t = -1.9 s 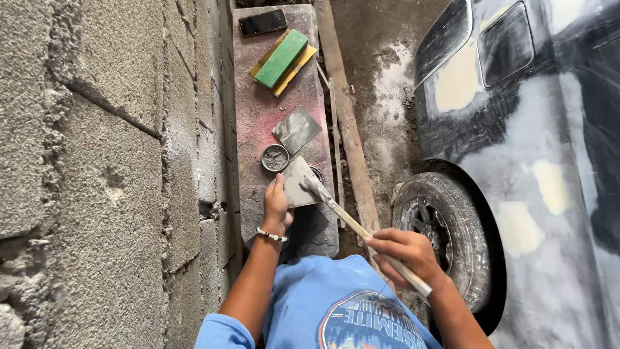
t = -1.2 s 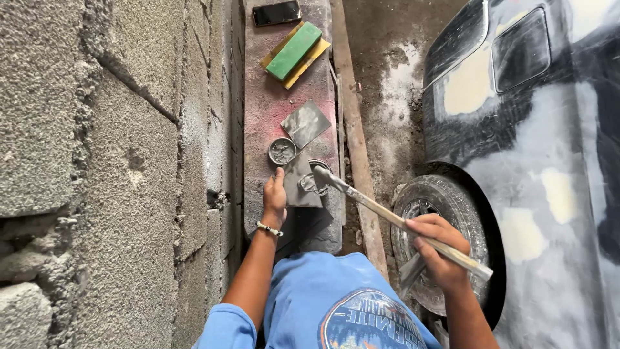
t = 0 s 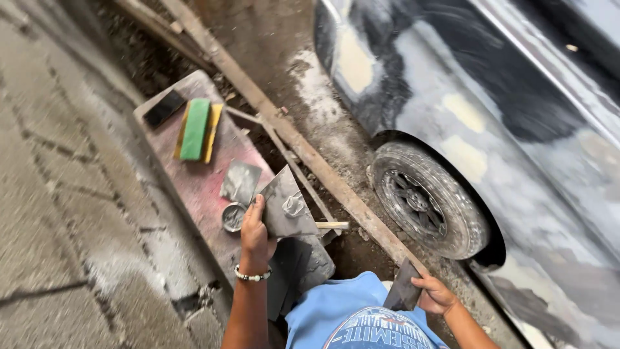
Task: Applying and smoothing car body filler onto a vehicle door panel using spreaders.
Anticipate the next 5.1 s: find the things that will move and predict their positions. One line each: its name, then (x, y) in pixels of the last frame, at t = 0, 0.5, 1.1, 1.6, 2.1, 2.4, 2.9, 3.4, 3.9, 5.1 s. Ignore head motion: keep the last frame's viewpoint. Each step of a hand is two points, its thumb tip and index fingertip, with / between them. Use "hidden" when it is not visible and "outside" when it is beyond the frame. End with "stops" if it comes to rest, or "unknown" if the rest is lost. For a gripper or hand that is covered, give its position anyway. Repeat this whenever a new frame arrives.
metal filler spreader: (285, 206) (426, 201) outside (541, 265) (590, 271) (617, 265) outside outside outside outside
metal filler spreader: (404, 287) (462, 272) (561, 300) outside outside (580, 333) outside outside outside (506, 337)
left hand: (257, 196)/(272, 192) (402, 187)/(403, 199) (609, 302)/outside (528, 242)/(534, 247) (585, 249)/(584, 247) (606, 254)/(603, 250) outside outside outside outside/(606, 347)
right hand: (413, 279)/(401, 267) (478, 273)/(474, 258) (573, 295)/(574, 280) outside outside (605, 346)/(597, 331) outside outside outside (509, 345)/(507, 337)

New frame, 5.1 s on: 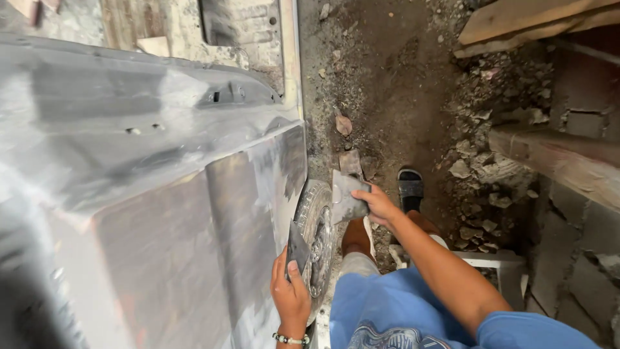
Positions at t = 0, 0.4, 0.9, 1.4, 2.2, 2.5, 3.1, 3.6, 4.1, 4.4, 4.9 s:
metal filler spreader: (297, 249) (302, 224) (304, 226) (305, 227) (306, 233) (298, 237) (270, 281) (270, 282) (280, 261) (277, 258) (283, 246)
metal filler spreader: (349, 197) (329, 185) (316, 178) (313, 178) (307, 181) (302, 187) (284, 214) (307, 205) (318, 182) (316, 172) (313, 169)
left hand: (290, 261)/(289, 245) (301, 235)/(296, 219) (301, 239)/(299, 222) (301, 240)/(299, 225) (302, 242)/(300, 230) (295, 246)/(291, 232) (267, 295)/(255, 283) (268, 298)/(257, 283) (276, 271)/(268, 260) (274, 269)/(264, 258) (284, 250)/(273, 238)
right hand: (353, 193)/(346, 187) (331, 182)/(331, 176) (317, 175)/(317, 170) (315, 181)/(314, 168) (307, 190)/(305, 168) (301, 197)/(298, 173) (285, 230)/(280, 198) (314, 214)/(309, 193) (322, 182)/(317, 171) (320, 173)/(318, 166) (315, 171)/(316, 158)

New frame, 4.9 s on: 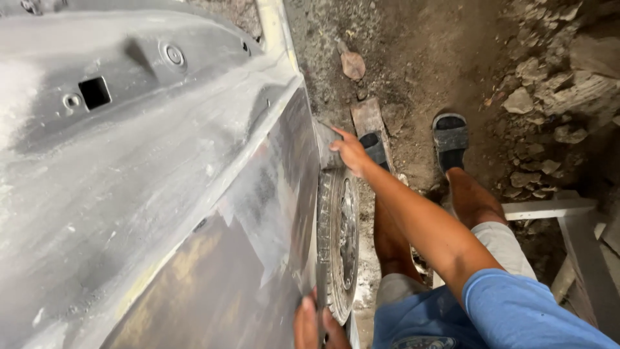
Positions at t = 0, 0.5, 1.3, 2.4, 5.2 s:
metal filler spreader: (318, 308) (336, 256) outside (320, 265) (327, 268)
metal filler spreader: (326, 144) (321, 158) (289, 304) (325, 124) (312, 122)
left hand: (320, 313)/(300, 300) (346, 274)/(324, 246) outside (329, 291)/(321, 282) (334, 289)/(322, 275)
right hand: (331, 147)/(329, 126) (324, 170)/(315, 136) (306, 338)/(273, 286) (332, 129)/(325, 109) (315, 136)/(308, 98)

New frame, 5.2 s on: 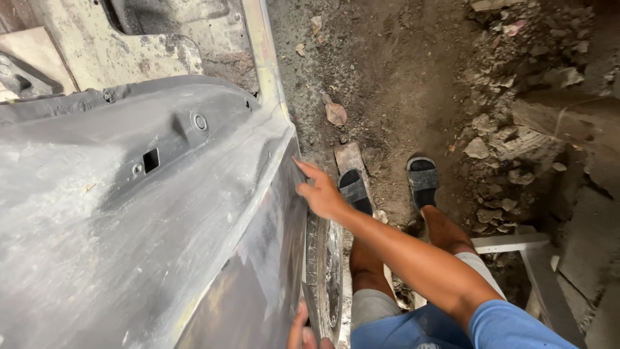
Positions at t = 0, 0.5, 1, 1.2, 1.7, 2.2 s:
metal filler spreader: (310, 308) (301, 333) (310, 338) (313, 340) stops
metal filler spreader: (298, 174) (307, 256) (327, 197) (321, 197) (322, 204) (321, 205)
left hand: (317, 330)/(305, 316) outside/(291, 334) unknown
right hand: (301, 187)/(295, 155) (331, 261)/(315, 239) (334, 203)/(328, 192) (328, 201)/(321, 190) (326, 210)/(322, 196) (322, 211)/(323, 192)

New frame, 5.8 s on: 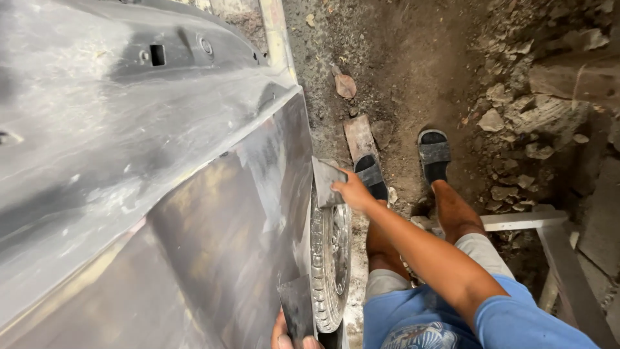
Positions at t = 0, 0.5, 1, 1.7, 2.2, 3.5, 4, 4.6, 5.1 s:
metal filler spreader: hidden hidden hidden (297, 328) (297, 345) (393, 264) (365, 241) (373, 223) (391, 211)
metal filler spreader: (328, 182) (320, 181) (319, 204) (344, 228) (334, 217) (462, 247) (458, 255) (430, 213) (421, 200)
right hand: (331, 186)/(327, 168) (323, 184)/(319, 172) (321, 214)/(315, 192) (348, 235)/(346, 221) (339, 222)/(334, 212) (482, 271)/(455, 240) (465, 267)/(444, 242) (441, 206)/(425, 189) (429, 194)/(415, 181)

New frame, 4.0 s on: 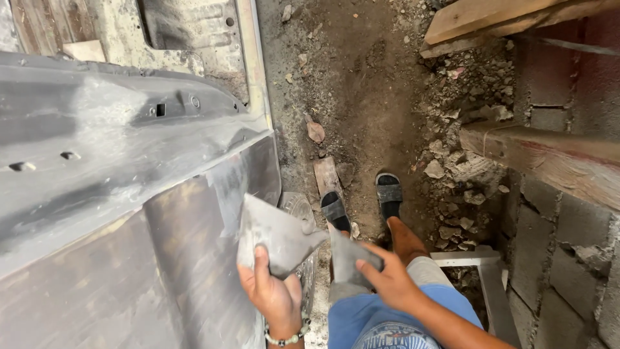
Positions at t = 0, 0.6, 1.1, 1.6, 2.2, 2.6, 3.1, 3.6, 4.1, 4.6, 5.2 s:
metal filler spreader: (276, 238) (294, 233) (303, 222) (286, 210) (277, 220) (277, 231) (278, 221) (274, 224) (276, 220) (274, 216) (275, 227)
metal filler spreader: (353, 259) (338, 228) (334, 219) (315, 200) (286, 157) (280, 150) (274, 158) (278, 145) (279, 143) (272, 159) (284, 150)
left hand: (260, 248)/(254, 234) (292, 250)/(277, 240) (304, 238)/(289, 225) (290, 220)/(283, 204) (276, 230)/(268, 222) (272, 240)/(266, 234) (273, 230)/(267, 223) (270, 231)/(263, 227) (272, 228)/(265, 223) (271, 225)/(264, 218) (270, 235)/(263, 230)
right hand: (355, 267)/(346, 251) (345, 223)/(338, 211) (339, 215)/(332, 206) (320, 196)/(314, 185) (289, 151)/(288, 145) (280, 149)/(282, 142) (279, 161)/(275, 145) (282, 146)/(280, 135) (282, 147)/(280, 135) (275, 160)/(273, 148) (284, 151)/(283, 139)

